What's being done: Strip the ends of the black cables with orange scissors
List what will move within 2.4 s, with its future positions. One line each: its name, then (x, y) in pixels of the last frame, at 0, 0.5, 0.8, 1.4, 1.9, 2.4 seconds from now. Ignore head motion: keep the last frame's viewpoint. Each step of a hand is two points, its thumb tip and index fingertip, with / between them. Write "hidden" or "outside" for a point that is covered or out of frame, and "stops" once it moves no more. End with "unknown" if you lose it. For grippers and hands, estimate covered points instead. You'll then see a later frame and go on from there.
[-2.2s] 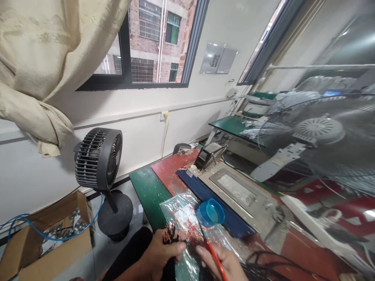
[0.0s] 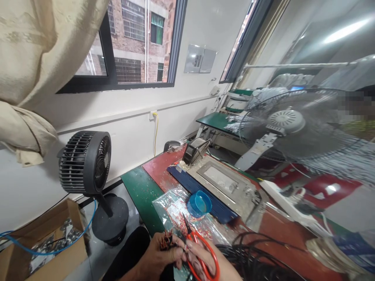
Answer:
left hand: (184, 249)/(186, 253) (183, 245)/(184, 252) (181, 242)/(181, 243) (181, 243)/(183, 248) (180, 242)/(184, 253) (179, 241)/(182, 252)

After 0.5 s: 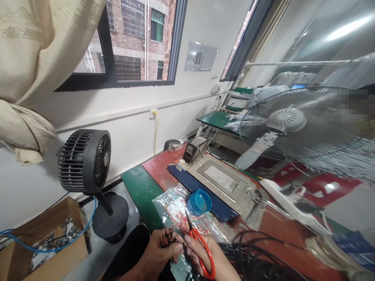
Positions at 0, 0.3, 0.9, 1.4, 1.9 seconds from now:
left hand: (183, 244)/(184, 251) (181, 241)/(181, 241) (181, 241)/(183, 246) (180, 241)/(184, 252) (179, 239)/(182, 250)

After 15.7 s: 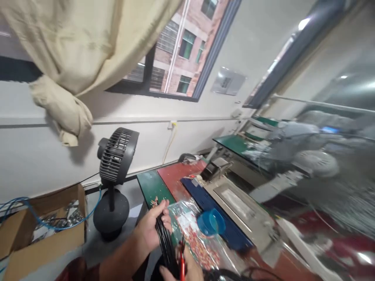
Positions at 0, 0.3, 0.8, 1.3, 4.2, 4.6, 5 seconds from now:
bundle of black cables: (165, 242) (167, 236) (170, 231) (179, 246) (170, 234) (175, 240) (179, 242)
orange scissors: hidden (185, 251) (199, 251) (216, 252) hidden hidden (206, 248)
left hand: (165, 200)/(167, 202) (168, 213)/(174, 213) (175, 220)/(179, 222) (195, 245)/(192, 249) (184, 241)/(180, 241) (191, 241)/(188, 241) (196, 250)/(193, 257)

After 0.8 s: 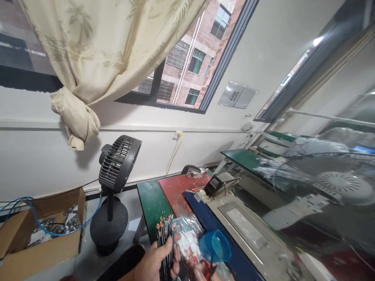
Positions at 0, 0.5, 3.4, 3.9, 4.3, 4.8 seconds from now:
bundle of black cables: (166, 250) (174, 268) (166, 253) (170, 260) (174, 264) (175, 265)
orange scissors: (198, 280) outside hidden hidden (206, 277) (202, 277)
left hand: (173, 237)/(177, 240) (192, 270)/(189, 275) (181, 263)/(176, 263) (188, 265)/(185, 264) (193, 277)/outside (192, 270)/outside

